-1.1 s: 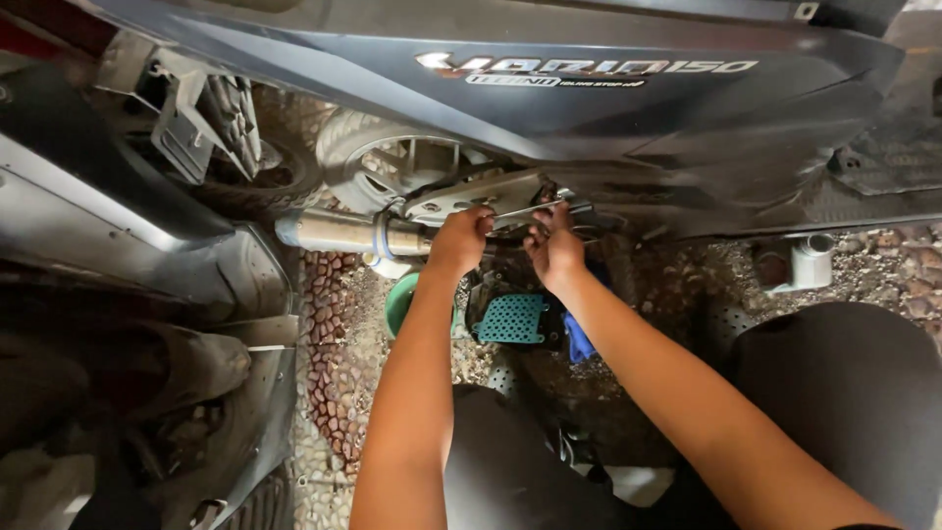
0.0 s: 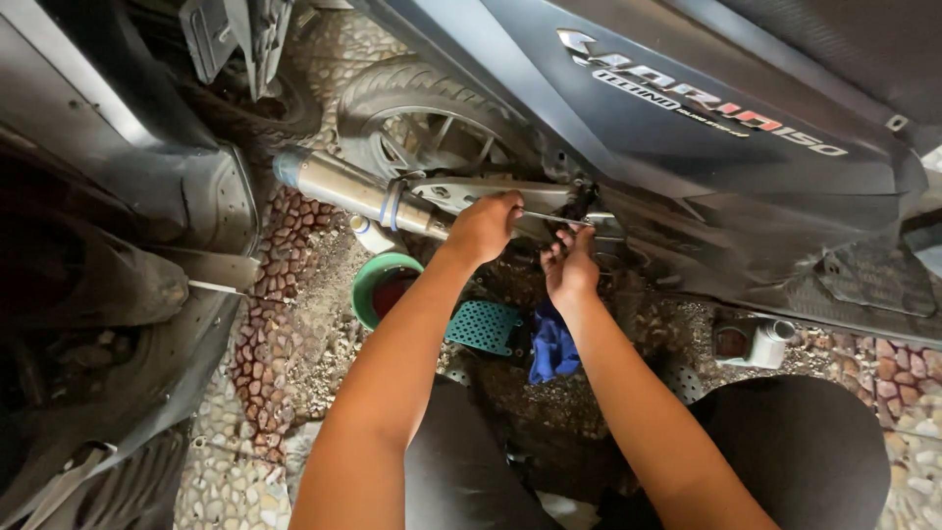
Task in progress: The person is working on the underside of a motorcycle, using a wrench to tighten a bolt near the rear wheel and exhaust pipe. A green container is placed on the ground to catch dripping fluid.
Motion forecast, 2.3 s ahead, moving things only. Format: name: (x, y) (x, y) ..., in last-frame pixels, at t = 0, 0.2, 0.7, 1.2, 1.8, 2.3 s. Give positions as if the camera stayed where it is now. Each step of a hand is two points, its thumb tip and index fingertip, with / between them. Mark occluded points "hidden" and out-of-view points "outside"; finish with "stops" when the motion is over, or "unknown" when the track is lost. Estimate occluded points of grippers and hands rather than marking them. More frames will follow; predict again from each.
left hand: (517, 211)/(518, 207) (509, 221)/(514, 212) (506, 214)/(511, 207) (513, 202)/(523, 193) (522, 243)/(524, 243) (541, 228)/(539, 233)
right hand: (592, 229)/(573, 227) (589, 229)/(571, 226) (582, 225)/(565, 248) (572, 229)/(566, 248) (570, 230)/(611, 256) (577, 227)/(587, 226)

